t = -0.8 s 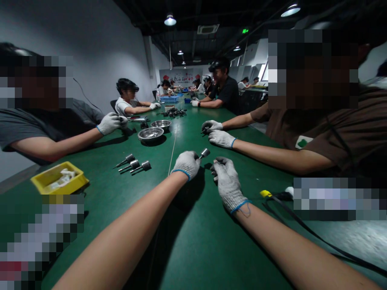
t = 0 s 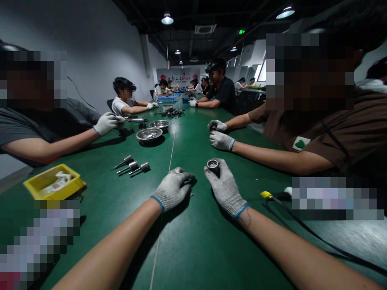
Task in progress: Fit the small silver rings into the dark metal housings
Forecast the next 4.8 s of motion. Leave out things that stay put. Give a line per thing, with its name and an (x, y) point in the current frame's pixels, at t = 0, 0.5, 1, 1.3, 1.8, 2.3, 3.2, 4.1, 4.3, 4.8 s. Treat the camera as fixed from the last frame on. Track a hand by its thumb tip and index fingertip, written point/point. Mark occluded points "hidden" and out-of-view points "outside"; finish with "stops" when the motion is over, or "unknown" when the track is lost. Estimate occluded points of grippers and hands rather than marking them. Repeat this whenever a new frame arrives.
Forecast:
dark metal housing with shaft: (213, 166) (210, 173) (208, 175) (207, 178) (207, 177) (208, 177) (206, 185) (207, 181) (210, 179) (209, 178)
left hand: (190, 183)/(195, 179) (193, 185)/(196, 186) (189, 179)/(192, 181) (190, 176)/(194, 179) (190, 176)/(195, 176) (192, 177)/(195, 176) (203, 187)/(206, 187) (207, 191)/(207, 184) (209, 192)/(211, 180) (209, 192)/(213, 178)
right hand: (205, 167)/(208, 165) (200, 174)/(205, 177) (197, 176)/(200, 177) (194, 180)/(193, 178) (195, 180)/(195, 180) (197, 180)/(196, 180) (196, 193)/(198, 192) (198, 191)/(199, 189) (200, 187)/(200, 186) (201, 187)/(204, 186)

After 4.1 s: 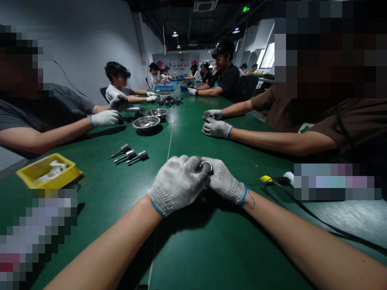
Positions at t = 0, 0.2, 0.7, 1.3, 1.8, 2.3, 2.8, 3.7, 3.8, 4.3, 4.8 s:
dark metal housing with shaft: (206, 168) (209, 166) (209, 164) (211, 162) (212, 161) (206, 166) (205, 167) (200, 167) (200, 167) (202, 163) (203, 162)
left hand: (206, 177)/(206, 170) (208, 177)/(210, 167) (208, 178)/(212, 164) (184, 163)/(190, 156) (182, 175)/(190, 173) (186, 178)/(190, 177) (186, 170)/(188, 172) (194, 164)/(196, 165) (194, 164)/(196, 165) (191, 174)/(204, 163) (183, 169)/(191, 165)
right hand: (197, 177)/(197, 175) (199, 173)/(199, 172) (200, 173)/(204, 172) (195, 167)/(199, 168) (197, 164)/(199, 165) (194, 171)/(195, 170) (193, 173)/(194, 170) (195, 175)/(191, 168) (196, 175)/(191, 168) (197, 171)/(194, 163) (195, 167)/(198, 162)

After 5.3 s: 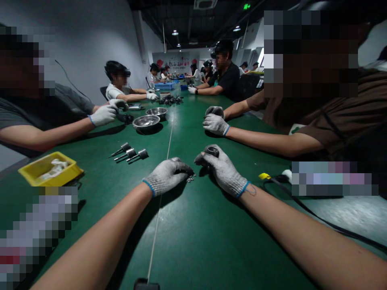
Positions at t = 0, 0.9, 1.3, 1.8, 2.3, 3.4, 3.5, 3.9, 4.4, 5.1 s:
dark metal housing with shaft: (212, 152) (205, 158) (201, 163) (199, 163) (199, 160) (203, 161) (202, 161) (201, 164) (207, 158) (210, 161)
left hand: (187, 174)/(194, 174) (187, 166)/(191, 168) (192, 161)/(197, 161) (192, 161)/(195, 161) (199, 170)/(200, 161) (201, 172)/(206, 161) (200, 172)/(206, 161) (196, 171)/(195, 155) (181, 159)/(185, 154) (202, 177)/(201, 179)
right hand: (200, 153)/(205, 153) (195, 163)/(198, 161) (196, 170)/(193, 163) (194, 170)/(189, 162) (196, 169)/(189, 160) (198, 170)/(193, 161) (198, 170)/(192, 161) (196, 171)/(193, 163) (194, 159)/(199, 162) (199, 160)/(201, 166)

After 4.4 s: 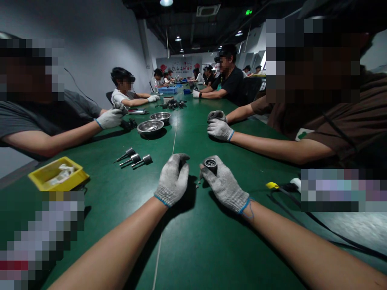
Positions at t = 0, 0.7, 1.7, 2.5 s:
dark metal housing with shaft: (211, 165) (214, 168) (203, 167) (200, 164)
left hand: (185, 165)/(189, 160) (206, 184)/(205, 186) (198, 177)/(200, 181) (194, 175)/(196, 177)
right hand: (199, 165)/(203, 169) (204, 168)/(205, 174) (211, 177)/(202, 169) (229, 146)/(209, 166)

